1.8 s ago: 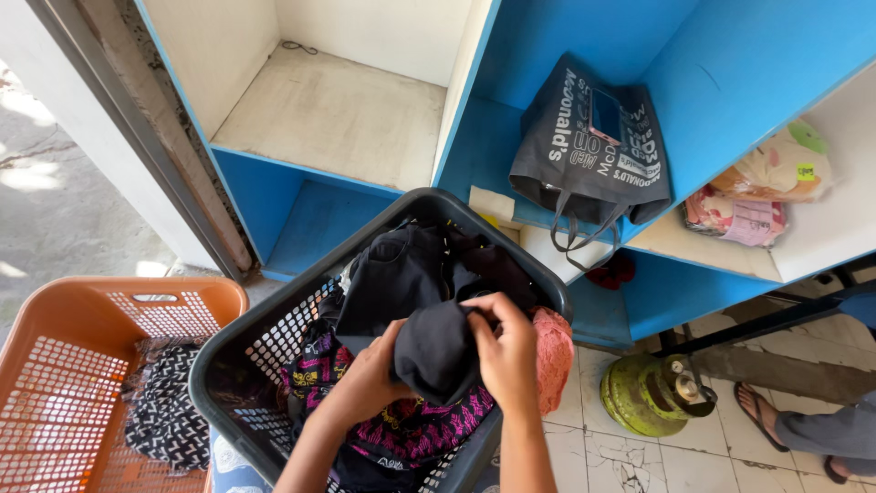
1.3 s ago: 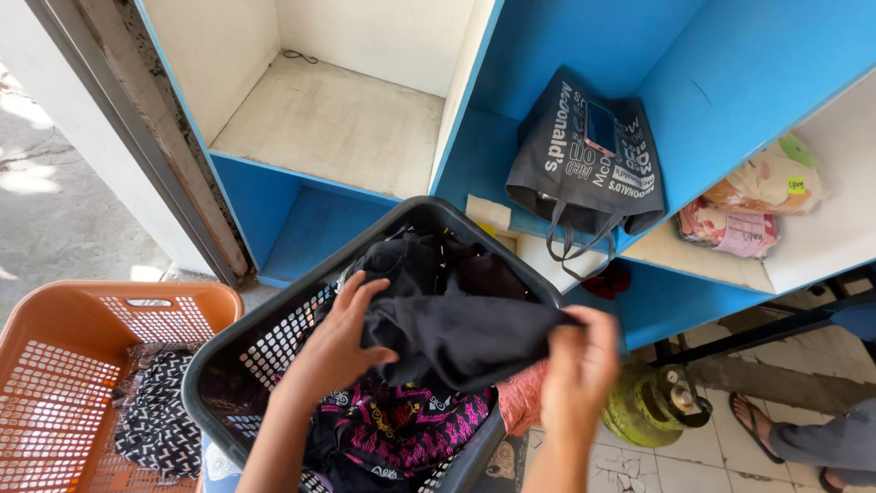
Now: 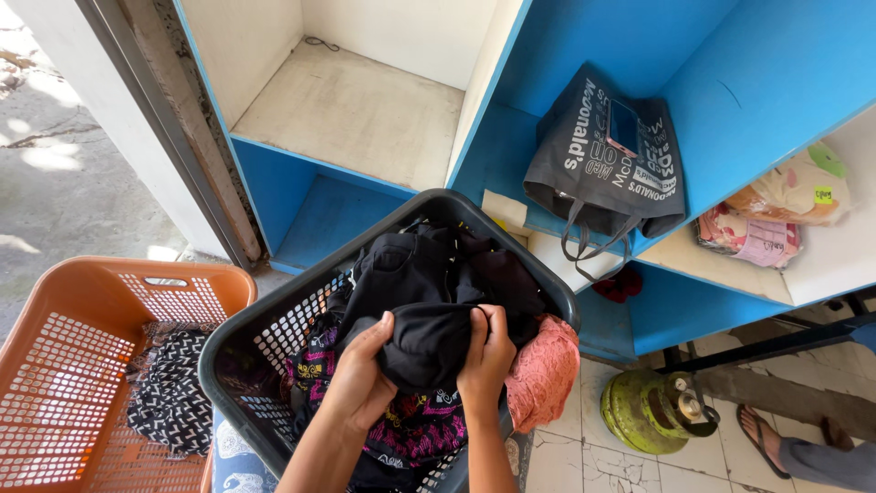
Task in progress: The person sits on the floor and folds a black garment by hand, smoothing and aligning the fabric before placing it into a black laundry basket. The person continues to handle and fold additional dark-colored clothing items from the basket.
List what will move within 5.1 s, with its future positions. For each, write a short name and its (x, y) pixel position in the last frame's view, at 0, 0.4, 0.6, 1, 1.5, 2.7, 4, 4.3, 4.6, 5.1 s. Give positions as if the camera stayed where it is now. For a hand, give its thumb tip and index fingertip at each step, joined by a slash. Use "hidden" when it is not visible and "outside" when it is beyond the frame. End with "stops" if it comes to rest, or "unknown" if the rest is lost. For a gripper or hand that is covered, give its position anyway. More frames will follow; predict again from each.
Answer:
black trousers: (416, 308) (404, 303) (411, 306) (438, 324) (397, 306) (383, 333) (388, 328) (397, 316) (403, 305) (355, 353)
left hand: (387, 317)/(415, 318) (371, 310)/(397, 302) (430, 388)/(419, 315) (395, 340)/(394, 309) (447, 384)/(423, 352) (342, 355)/(377, 351) (298, 405)/(242, 331) (398, 437)/(394, 355) (441, 356)/(414, 309) (338, 269)/(330, 268)
right hand: (478, 312)/(472, 316) (438, 342)/(456, 320) (439, 336)/(449, 334) (654, 356)/(647, 353) (455, 326)/(455, 330) (441, 318)/(449, 327) (449, 355)/(453, 326) (461, 332)/(465, 325) (439, 290)/(448, 294) (427, 331)/(402, 298)

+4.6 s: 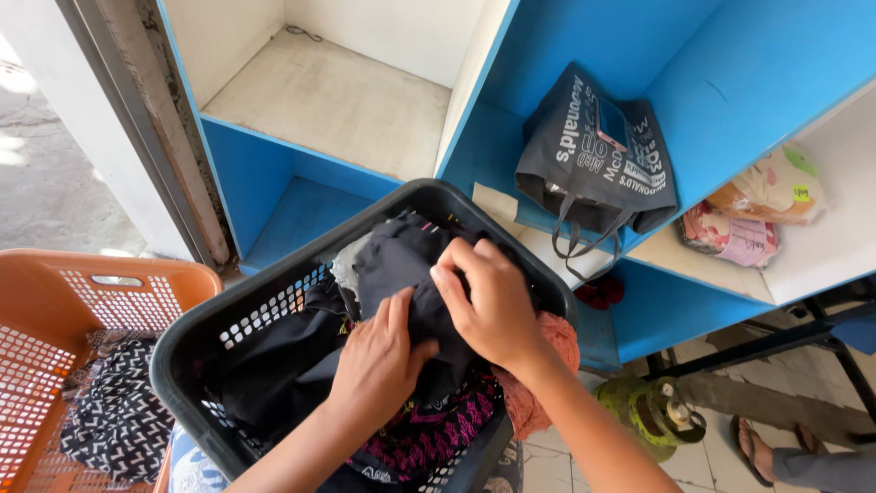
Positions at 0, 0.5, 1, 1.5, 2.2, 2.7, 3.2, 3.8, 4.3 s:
black trousers: (397, 288) (345, 336) (358, 327) (413, 273) (363, 326) (360, 337) (405, 296) (394, 334) (386, 338)
left hand: (437, 346)/(407, 295) (328, 240)/(318, 240) (335, 248)/(327, 222) (395, 257)/(327, 221) (304, 281)/(338, 280) (323, 289)/(366, 294) (392, 284)/(374, 263) (341, 304)/(372, 312) (349, 329)/(352, 303)
right hand: (439, 269)/(449, 273) (427, 312)/(402, 271) (377, 330)/(383, 327) (489, 190)/(522, 190) (390, 327)/(406, 307) (393, 336)/(393, 331) (520, 227)/(500, 212) (438, 296)/(446, 288) (440, 310)/(447, 282)

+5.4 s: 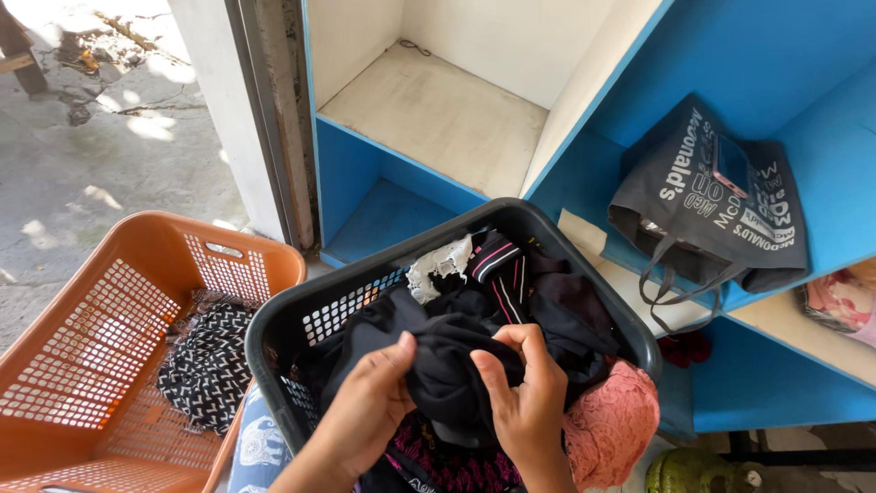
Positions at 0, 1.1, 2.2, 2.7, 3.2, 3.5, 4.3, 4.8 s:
black trousers: (441, 367) (453, 379) (444, 320) (469, 350) (469, 350) (471, 352) (479, 349) (469, 359)
left hand: (407, 336)/(446, 355) (428, 338)/(438, 330) (220, 292)/(253, 290) (409, 310)/(402, 343) (435, 380)/(404, 337) (394, 337)/(420, 340) (417, 397)/(406, 379) (365, 365)/(354, 351)
right hand: (482, 353)/(501, 349) (539, 351)/(513, 338) (753, 235)/(740, 221) (460, 328)/(481, 302) (490, 339)/(480, 339) (483, 338)/(478, 349) (476, 367)/(461, 358) (503, 345)/(502, 374)

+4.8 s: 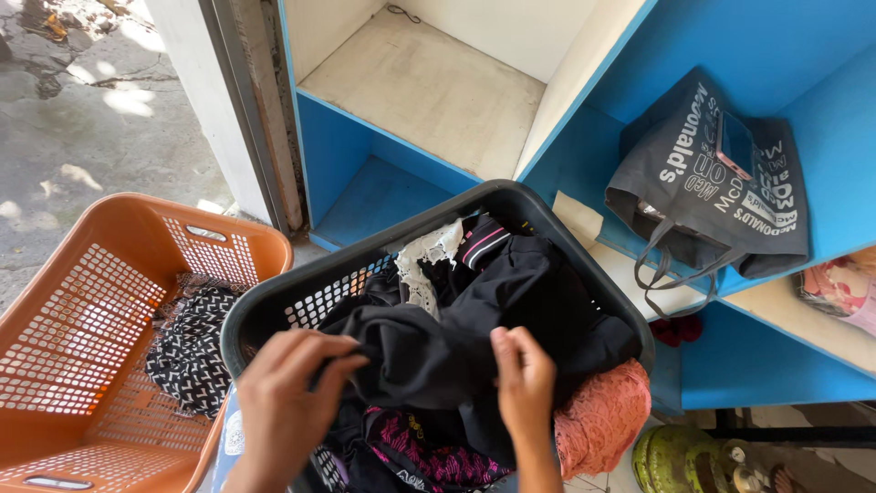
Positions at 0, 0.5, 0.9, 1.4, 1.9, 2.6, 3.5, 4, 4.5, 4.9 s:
black trousers: (465, 349) (467, 344) (474, 345) (457, 347) (467, 349) (478, 350) (411, 333) (442, 343) (448, 347) (464, 352)
left hand: (356, 358)/(343, 344) (364, 358)/(358, 341) (375, 375)/(371, 360) (352, 380)/(379, 375) (398, 364)/(405, 357) (415, 361)/(416, 342) (134, 305)/(143, 286) (351, 430)/(339, 423) (335, 366)/(365, 354) (378, 376)/(368, 325)
right hand: (500, 333)/(499, 362) (506, 333)/(524, 321) (500, 340)/(485, 346) (450, 384)/(445, 366) (480, 386)/(467, 355) (495, 367)/(472, 381) (521, 349)/(533, 340) (394, 387)/(417, 340) (456, 361)/(446, 363) (500, 347)/(476, 340)

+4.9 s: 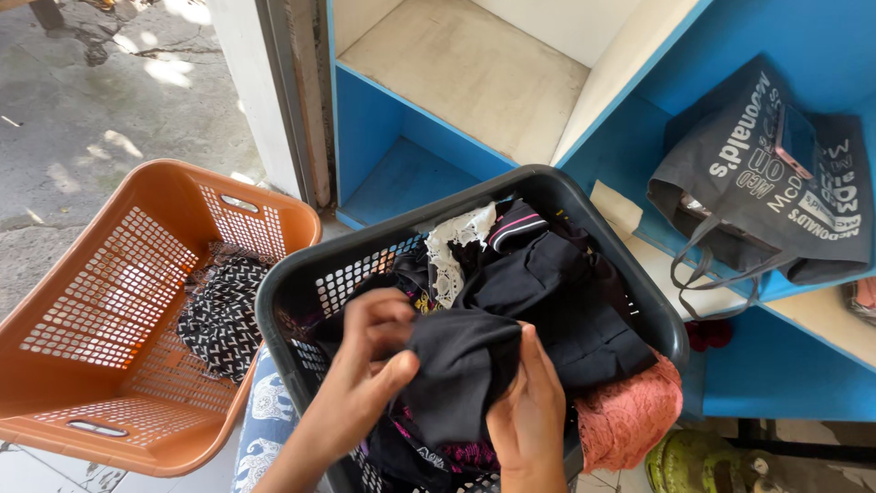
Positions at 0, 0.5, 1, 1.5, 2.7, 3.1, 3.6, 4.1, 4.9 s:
black trousers: (500, 336) (481, 333) (538, 328) (498, 343) (493, 420) (506, 396) (489, 404) (751, 150) (484, 306)
left hand: (416, 352)/(405, 301) (337, 311)/(369, 312) (396, 403)/(387, 370) (342, 358)/(313, 346) (463, 351)/(510, 316) (375, 374)/(388, 306) (372, 312)/(383, 239) (563, 101)/(644, 24) (442, 424)/(444, 356)
right hand: (534, 335)/(509, 325) (503, 347)/(498, 360) (460, 354)/(436, 358) (497, 378)/(488, 344) (615, 398)/(613, 326) (718, 339)/(718, 301) (645, 386)/(641, 336) outside (493, 381)/(495, 379)

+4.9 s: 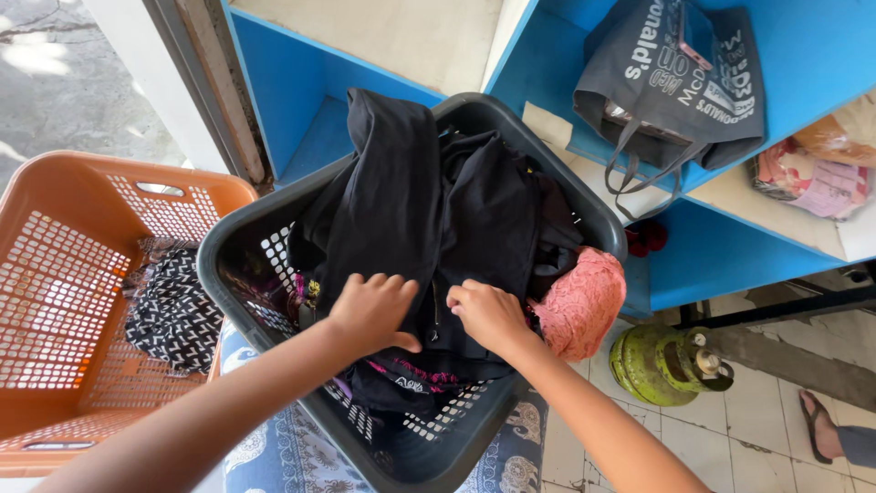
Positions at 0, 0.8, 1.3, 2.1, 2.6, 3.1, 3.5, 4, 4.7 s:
black trousers: (431, 240) (434, 235) (418, 238) (438, 236) (436, 232) (429, 236) (450, 280) (466, 219) (460, 138)
left hand: (410, 356)/(401, 295) (377, 274)/(380, 282) (433, 246)/(401, 258) (439, 236)/(413, 246) (435, 270)/(414, 243) (363, 304)/(388, 283) (353, 320)/(383, 273) (426, 134)/(405, 135) (421, 41)/outside
right hand: (452, 309)/(454, 306) (425, 270)/(432, 265) (426, 263)/(425, 261) (438, 283)/(442, 285) (436, 334)/(436, 304) (508, 337)/(476, 299) (585, 421)/(549, 355) (586, 179)/(581, 181) (496, 246)/(549, 143)

